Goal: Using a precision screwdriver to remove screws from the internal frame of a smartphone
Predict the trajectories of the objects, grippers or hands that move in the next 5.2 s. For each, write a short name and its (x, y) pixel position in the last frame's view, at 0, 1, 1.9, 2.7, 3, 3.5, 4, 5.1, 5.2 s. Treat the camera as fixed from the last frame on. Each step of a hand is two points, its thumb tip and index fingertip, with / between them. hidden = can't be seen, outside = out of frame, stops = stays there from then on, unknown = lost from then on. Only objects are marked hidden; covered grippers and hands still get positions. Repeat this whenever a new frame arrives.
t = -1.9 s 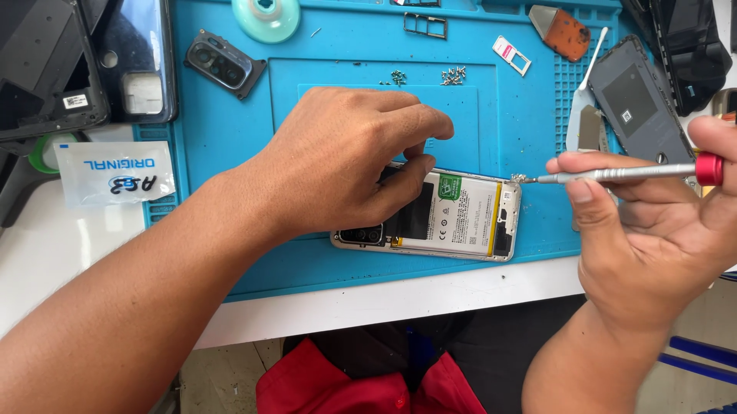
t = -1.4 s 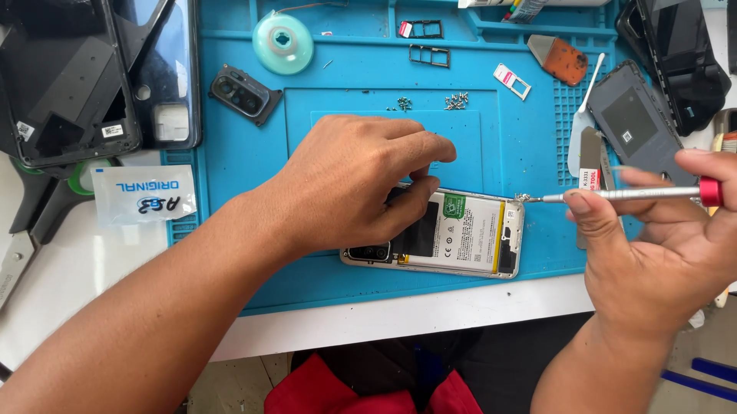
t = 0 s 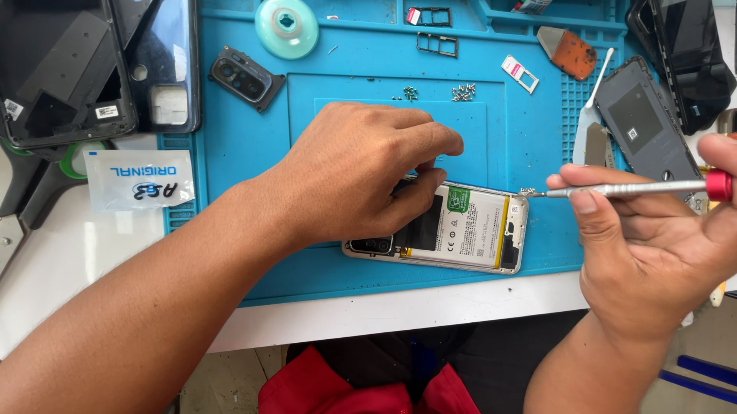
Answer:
silver precision screwdriver with red cap: (631, 190) (591, 188) (602, 202) (634, 205) (667, 228) (652, 219) (642, 211) stops
small cluster of tiny silver screws: (527, 192) (477, 190) (480, 183) (512, 188) (555, 218) (546, 209) (546, 206) (538, 209) (537, 208)
left hand: (434, 171)/(456, 151) (452, 188)/(455, 182) (453, 178)/(461, 180) (466, 203)/(473, 161) (452, 174)/(441, 165) (451, 177)/(439, 169) (452, 178)/(437, 172) (446, 174)/(433, 171) (447, 175)/(433, 171)
right hand: (584, 175)/(696, 145) (559, 182)/(683, 154) (562, 193)/(694, 184) (595, 201)/outside (635, 216)/outside (615, 207)/(719, 195) (592, 199)/(719, 177) (591, 199)/(699, 180) (596, 217)/(695, 183)

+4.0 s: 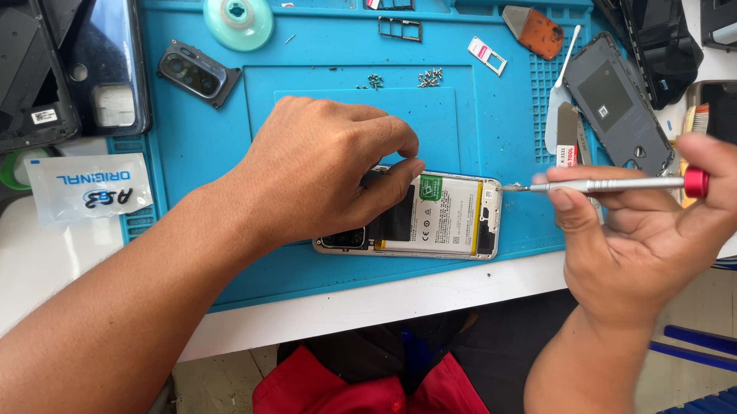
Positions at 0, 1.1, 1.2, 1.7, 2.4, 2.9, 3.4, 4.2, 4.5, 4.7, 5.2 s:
silver precision screwdriver with red cap: (608, 185) (607, 186) (604, 185) (605, 184) (596, 185) (602, 188) (560, 176) (572, 183) (563, 183) stops
small cluster of tiny silver screws: (515, 186) (508, 190) (505, 189) (507, 191) (504, 189) (490, 192) (445, 184) (456, 182) (448, 182) (448, 182) (442, 188)
left hand: (418, 164)/(404, 159) (412, 160)/(399, 158) (412, 160)/(400, 158) (411, 161)/(402, 158) (410, 161)/(398, 161) (426, 195)/(426, 171) (418, 185)/(421, 185) (403, 176)/(398, 183) (401, 182)/(405, 186) stops
right hand: (560, 177)/(678, 146) (559, 177)/(661, 150) (563, 194)/(656, 153) (575, 181)/(662, 154) (562, 179)/(656, 143) (569, 181)/(653, 164) (528, 174)/(645, 140) (546, 182)/(662, 158) (544, 179)/(659, 156) (541, 178)/(652, 144) (539, 186)/(650, 153)

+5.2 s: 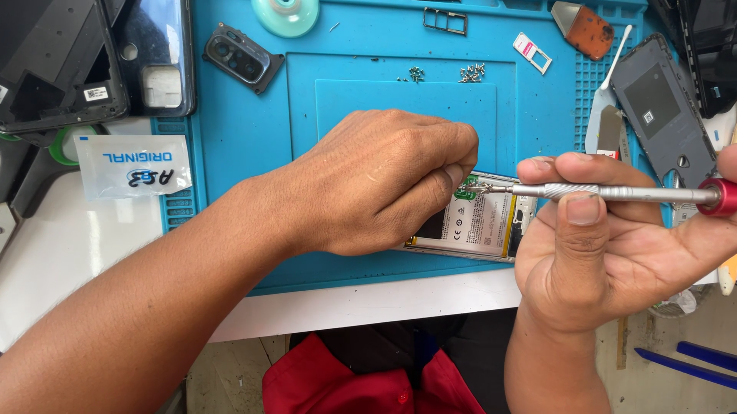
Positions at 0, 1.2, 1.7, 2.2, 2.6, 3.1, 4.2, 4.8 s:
silver precision screwdriver with red cap: (608, 193) (617, 193) (667, 198) (654, 199) (655, 201) (647, 212) (652, 207) (651, 207)
small cluster of tiny silver screws: (480, 187) (488, 182) (553, 196) (547, 210) (547, 210) (548, 213) (549, 216) (555, 212)
left hand: (445, 179)/(447, 183) (449, 175)/(448, 183) (437, 165)/(445, 164) (436, 161)/(436, 163) (436, 164)/(438, 164) (436, 164)/(438, 164) (434, 162)/(434, 168) (441, 164)/(437, 169)
right hand: (587, 191)/(714, 163) (594, 187)/(713, 165) (642, 178)/(633, 179) (625, 185)/(608, 198) (622, 186)/(607, 196) (608, 196)/(711, 171) (612, 219)/(723, 171) (600, 205)/(720, 177)

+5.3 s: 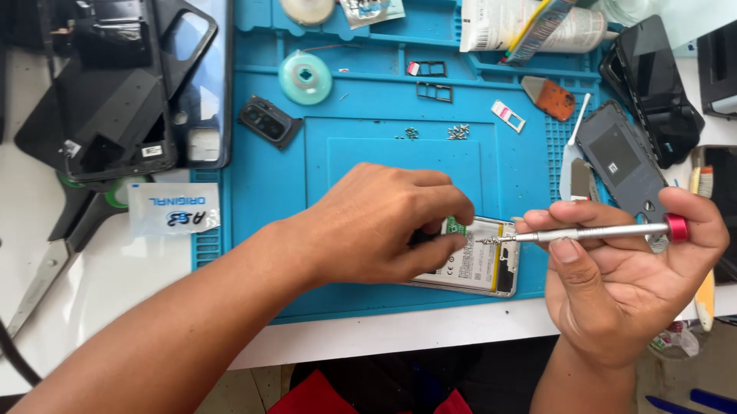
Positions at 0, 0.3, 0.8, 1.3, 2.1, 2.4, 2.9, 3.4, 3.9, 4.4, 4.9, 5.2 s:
silver precision screwdriver with red cap: (587, 233) (576, 222) (574, 228) (582, 229) (591, 224) (590, 227) (583, 230) (610, 259) (609, 265) (598, 266) (603, 257) (594, 263)
small cluster of tiny silver screws: (489, 240) (478, 228) (475, 233) (482, 231) (496, 216) (491, 217) (485, 221) (517, 256) stops
left hand: (456, 238)/(469, 226) (453, 232)/(465, 227) (447, 231)/(463, 235) (466, 223)/(467, 232) (466, 225)/(458, 223) (459, 221)/(470, 221) (458, 220)/(467, 223) (448, 223)/(470, 199) (446, 218)/(467, 197) stops
right hand: (563, 243)/(662, 200) (546, 226)/(650, 189) (547, 228)/(649, 195) (556, 226)/(654, 196) (574, 221)/(670, 200) (571, 222)/(663, 205) (564, 224)/(658, 212) (589, 249)/(585, 246) (576, 251)/(570, 257) (545, 261)/(640, 238) (577, 254)/(638, 218) (568, 264)/(637, 234)

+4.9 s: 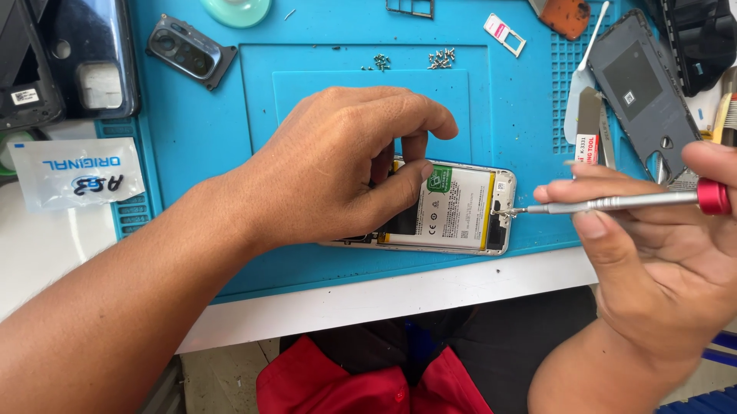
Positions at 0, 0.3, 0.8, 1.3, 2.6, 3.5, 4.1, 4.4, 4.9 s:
silver precision screwdriver with red cap: (618, 202) (609, 211) (614, 203) (607, 206) (604, 189) (607, 193) (645, 222) (640, 222) (625, 224)
small cluster of tiny silver screws: (511, 212) (508, 212) (508, 211) (509, 211) (473, 185) (478, 181) (537, 218) (531, 222) (523, 222)
left hand: (417, 166)/(450, 137) (418, 166)/(450, 136) (416, 167)/(449, 138) (419, 169)/(451, 143) (444, 180)/(453, 180) (443, 173)/(449, 174) (434, 154)/(441, 156) (434, 157)/(442, 152) (436, 163)/(444, 153)
right hand: (586, 200)/(670, 150) (575, 214)/(671, 170) (562, 194)/(678, 158) (555, 213)/(684, 163) (575, 185)/(722, 150) (574, 185)/(723, 157) (619, 208)/(602, 229) (613, 208)/(710, 164) (589, 227)/(689, 178)

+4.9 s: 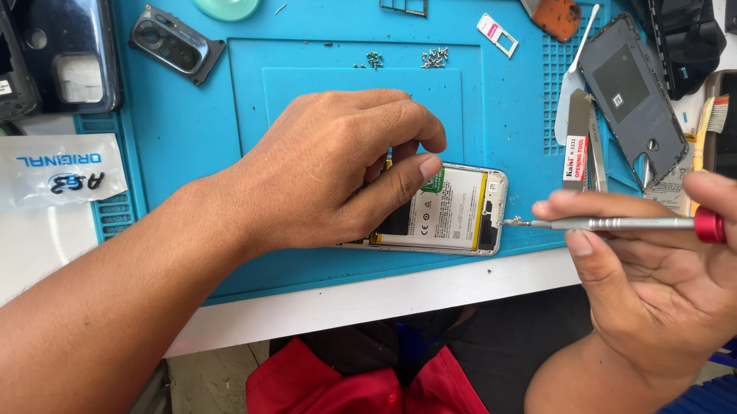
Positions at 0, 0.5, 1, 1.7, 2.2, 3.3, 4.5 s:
silver precision screwdriver with red cap: (616, 223) (614, 218) (610, 216) (606, 226) (611, 216) (586, 191) (615, 233)
small cluster of tiny silver screws: (516, 221) (513, 222) (512, 223) (513, 223) (513, 224) (456, 191) (507, 241)
left hand: (430, 162)/(438, 151) (428, 167)/(434, 153) (426, 170)/(433, 156) (428, 174)/(432, 159) (421, 179)/(439, 161) (430, 178)/(438, 178) (417, 165)/(434, 163)
right hand: (580, 226)/(680, 177) (565, 210)/(675, 183) (578, 220)/(674, 174) (572, 226)/(663, 193) (559, 208)/(674, 176) (538, 169)/(686, 145) (570, 226)/(597, 208)

